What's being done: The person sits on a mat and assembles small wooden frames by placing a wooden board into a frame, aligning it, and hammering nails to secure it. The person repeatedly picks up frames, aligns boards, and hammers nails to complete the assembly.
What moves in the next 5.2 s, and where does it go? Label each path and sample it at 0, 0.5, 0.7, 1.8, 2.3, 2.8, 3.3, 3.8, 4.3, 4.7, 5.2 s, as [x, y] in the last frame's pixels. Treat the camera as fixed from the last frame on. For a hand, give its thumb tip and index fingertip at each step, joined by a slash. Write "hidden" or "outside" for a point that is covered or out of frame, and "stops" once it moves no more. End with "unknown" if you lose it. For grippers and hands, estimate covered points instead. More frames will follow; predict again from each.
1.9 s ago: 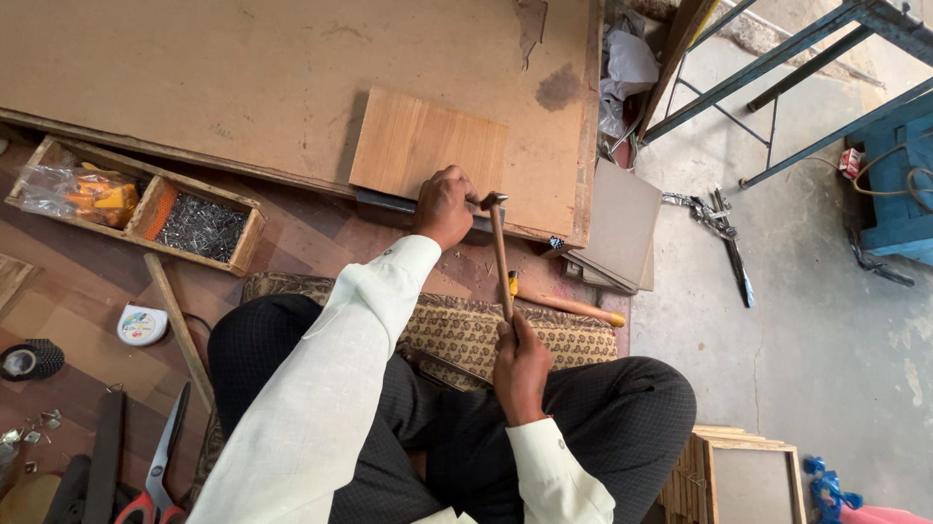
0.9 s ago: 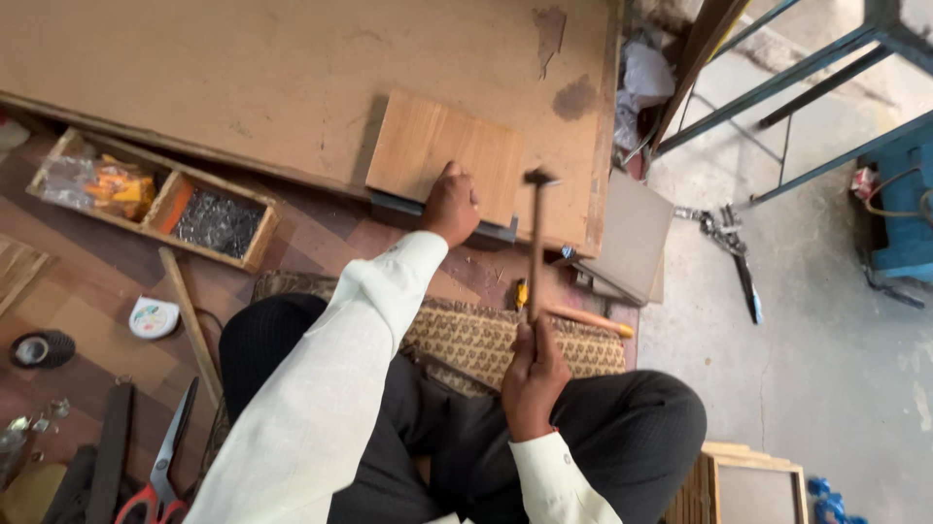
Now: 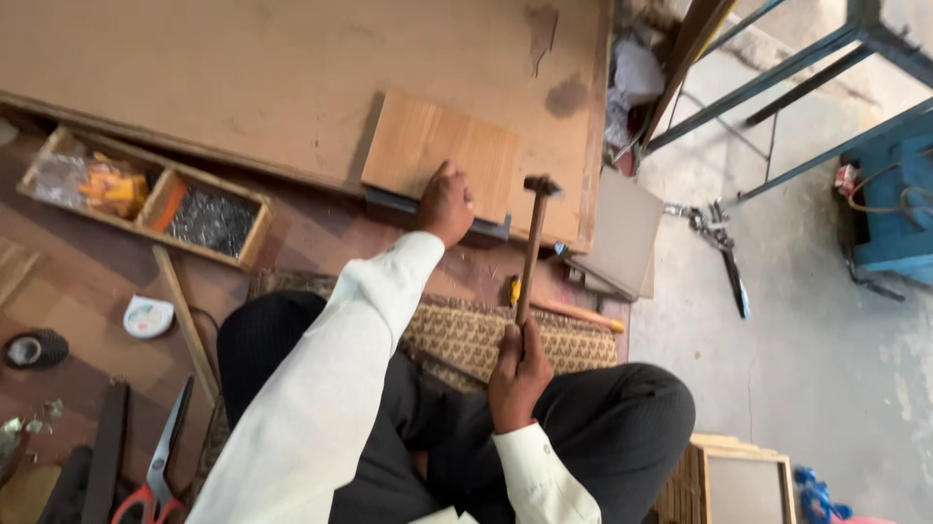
wooden frame with backing board: [440, 154] [456, 159] [472, 160] [472, 160] [472, 160] [472, 160] [472, 162] stops
small ball-peen hammer with wooden handle: [531, 259] [468, 258] [477, 257] [474, 257] [479, 255] [476, 257] [476, 259] [476, 254] [474, 247] [490, 241] [481, 238]
left hand: [469, 202]/[467, 199] [407, 194]/[401, 182] [424, 205]/[416, 188] [211, 207]/[209, 202] [402, 179]/[408, 171] [420, 188]/[423, 187] [422, 191]/[426, 190] [423, 195]/[428, 193] [428, 195]/[428, 193] [410, 189]/[425, 172] [412, 188]/[426, 167]
right hand: [512, 329]/[520, 314] [476, 314]/[482, 301] [481, 314]/[486, 301] [475, 314]/[481, 299] [478, 312]/[486, 296] [475, 313]/[482, 299] [474, 314]/[480, 303] [478, 314]/[485, 301] [478, 312]/[483, 297] [487, 307]/[496, 287] [489, 304]/[495, 285]

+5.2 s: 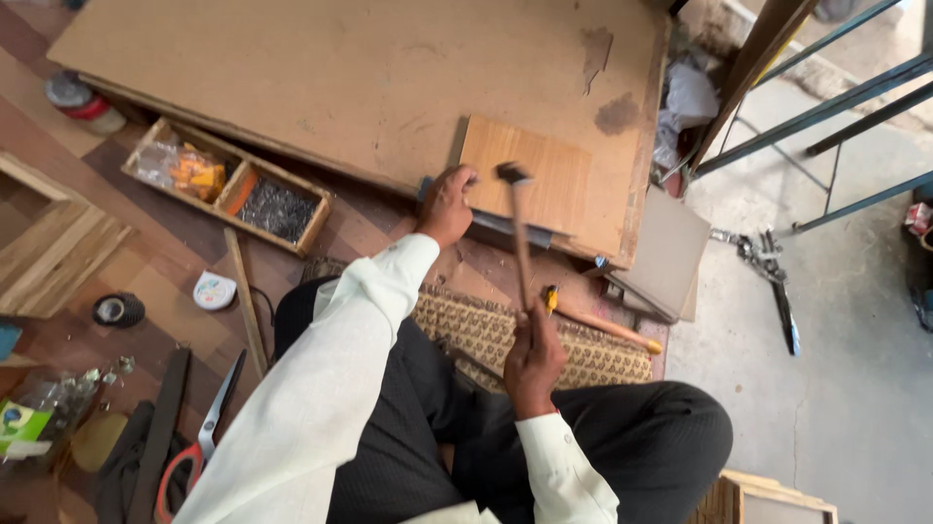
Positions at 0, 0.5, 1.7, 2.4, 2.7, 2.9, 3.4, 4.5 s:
wooden frame with backing board: [525, 176] [527, 174] [497, 139] [494, 150] [494, 149] [497, 152] [498, 161] [498, 161]
small ball-peen hammer with wooden handle: [522, 247] [515, 258] [569, 301] [563, 303] [560, 302] [559, 300] [554, 301] [550, 299]
left hand: [459, 196]/[474, 177] [461, 199]/[477, 180] [471, 203]/[483, 192] [493, 221]/[505, 201] [492, 223]/[503, 206] [481, 204]/[506, 202] [314, 186]/[312, 181] unknown
right hand: [525, 311]/[532, 294] [530, 311]/[534, 303] [562, 327]/[546, 320] [552, 330]/[536, 323] [551, 328]/[535, 321] [549, 327]/[535, 321] [538, 325]/[531, 333] [526, 326]/[520, 331]

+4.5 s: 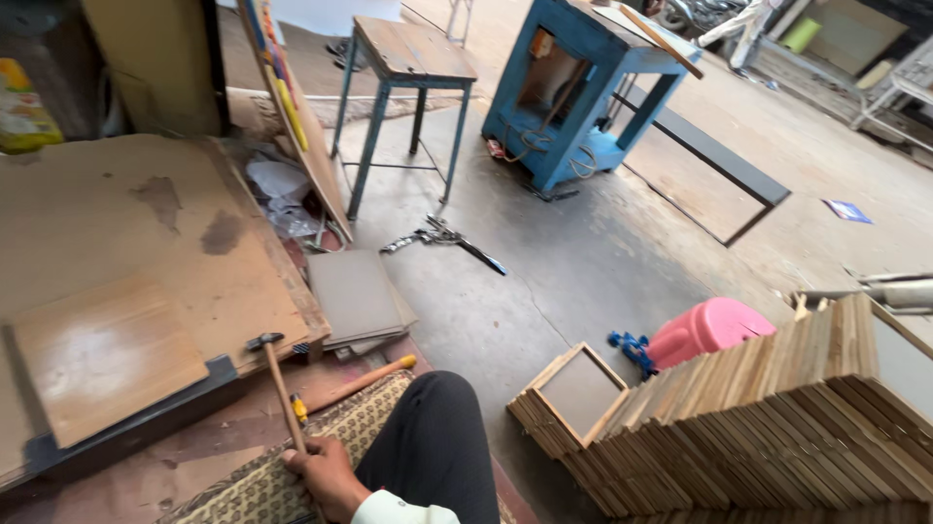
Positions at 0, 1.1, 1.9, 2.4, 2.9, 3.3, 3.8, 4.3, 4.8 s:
wooden frame with backing board: [109, 360] [109, 360] [116, 345] [121, 343] [121, 343] [123, 343] [122, 343] [124, 343] [113, 345]
small ball-peen hammer with wooden handle: [289, 412] [283, 411] [295, 414] [298, 411] [232, 412] [235, 397] [223, 411] [248, 383] [304, 384]
right hand: [287, 453]/[286, 462] [286, 444]/[292, 447] [291, 453]/[290, 459] [307, 441]/[293, 454] [280, 458]/[279, 438] [282, 454]/[280, 433] [281, 448]/[279, 427] [287, 439]/[280, 426] [314, 423]/[318, 421]

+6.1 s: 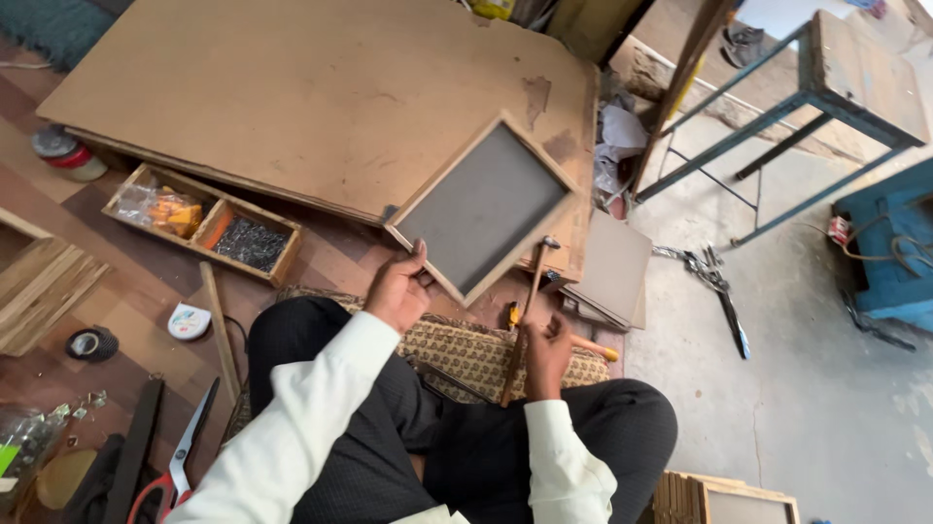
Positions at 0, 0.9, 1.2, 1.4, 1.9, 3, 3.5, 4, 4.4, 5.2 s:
wooden frame with backing board: [483, 208] [444, 212] [445, 210] [443, 213] [443, 213] [455, 189] stops
small ball-peen hammer with wooden handle: [528, 310] [462, 310] [463, 308] [466, 305] [471, 304] [516, 329] stops
left hand: [422, 246]/[427, 247] [422, 260]/[428, 257] [422, 259]/[426, 258] [422, 260]/[426, 258] [422, 260]/[424, 259] [436, 230]/[438, 230] [438, 229]/[440, 232] [428, 209]/[429, 210] [431, 224]/[433, 223] [436, 234]/[439, 234]
right hand: [536, 314]/[552, 311] [470, 358]/[479, 328] [470, 358]/[480, 329] [474, 356]/[484, 326] [476, 357]/[488, 330] [510, 341]/[507, 331] [509, 342]/[509, 330] [507, 341]/[505, 331] [506, 342]/[505, 331] [503, 344]/[499, 336]

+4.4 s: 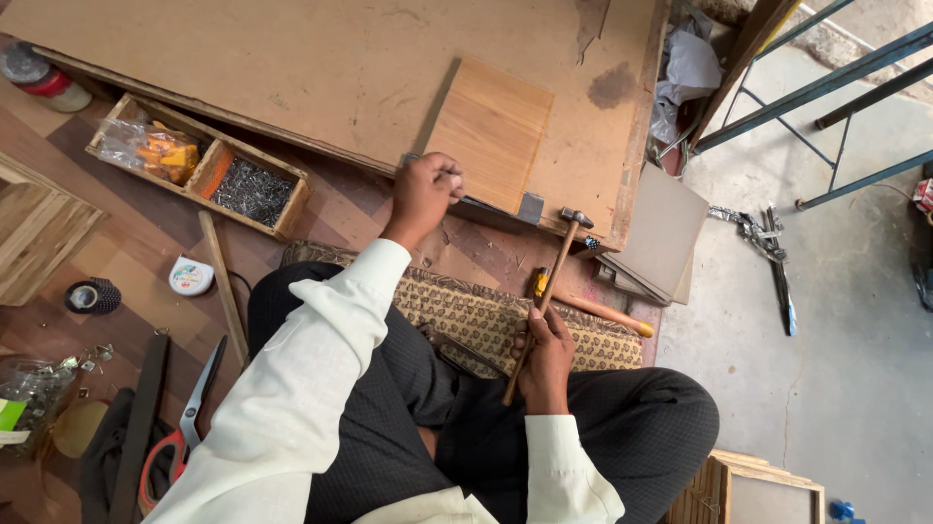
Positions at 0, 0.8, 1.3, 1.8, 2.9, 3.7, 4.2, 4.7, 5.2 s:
small ball-peen hammer with wooden handle: [547, 295] [543, 298] [526, 256] [513, 247] [503, 251] [519, 245] [536, 240] [512, 240] [512, 248]
right hand: [534, 312]/[534, 298] [531, 314]/[527, 304] [512, 313]/[516, 301] [509, 307]/[519, 285] [511, 304]/[517, 289] [521, 302]/[532, 287] [522, 301]/[532, 281] [515, 301]/[520, 285] [516, 299]/[520, 289]

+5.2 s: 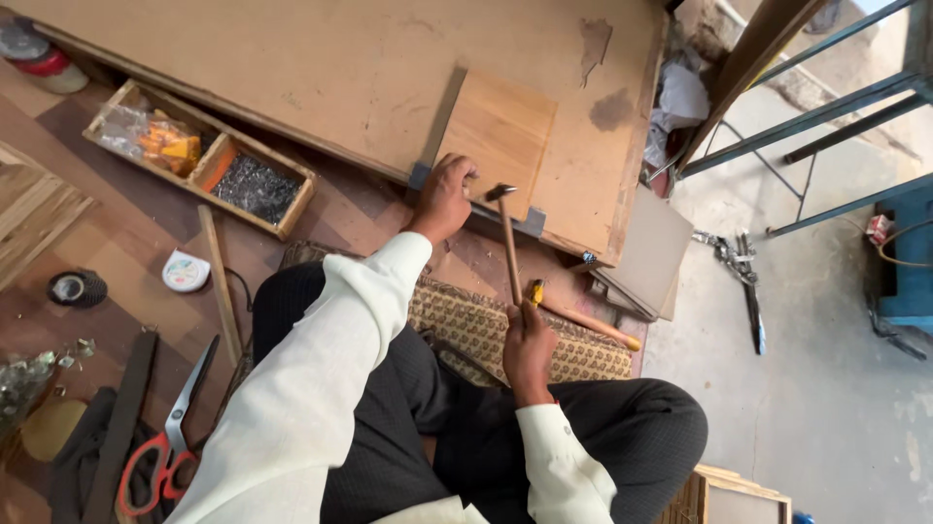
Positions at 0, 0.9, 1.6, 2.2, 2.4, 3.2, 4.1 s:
wooden frame with backing board: [494, 144] [531, 135] [504, 222] [499, 163] stops
small ball-peen hammer with wooden handle: [512, 259] [560, 281] [604, 239] [560, 293] [563, 281] stops
left hand: [457, 187]/[470, 174] [438, 165]/[432, 152] [429, 172]/[414, 159] [460, 205]/[445, 179] [461, 252]/[457, 230] [115, 360]/[96, 348] [93, 333]/[79, 331]
right hand: [513, 309]/[517, 300] [564, 295]/[575, 290] [581, 250]/[575, 237] [502, 339]/[500, 332] [495, 356]/[491, 346] [473, 353]/[478, 342] [473, 360]/[474, 349]

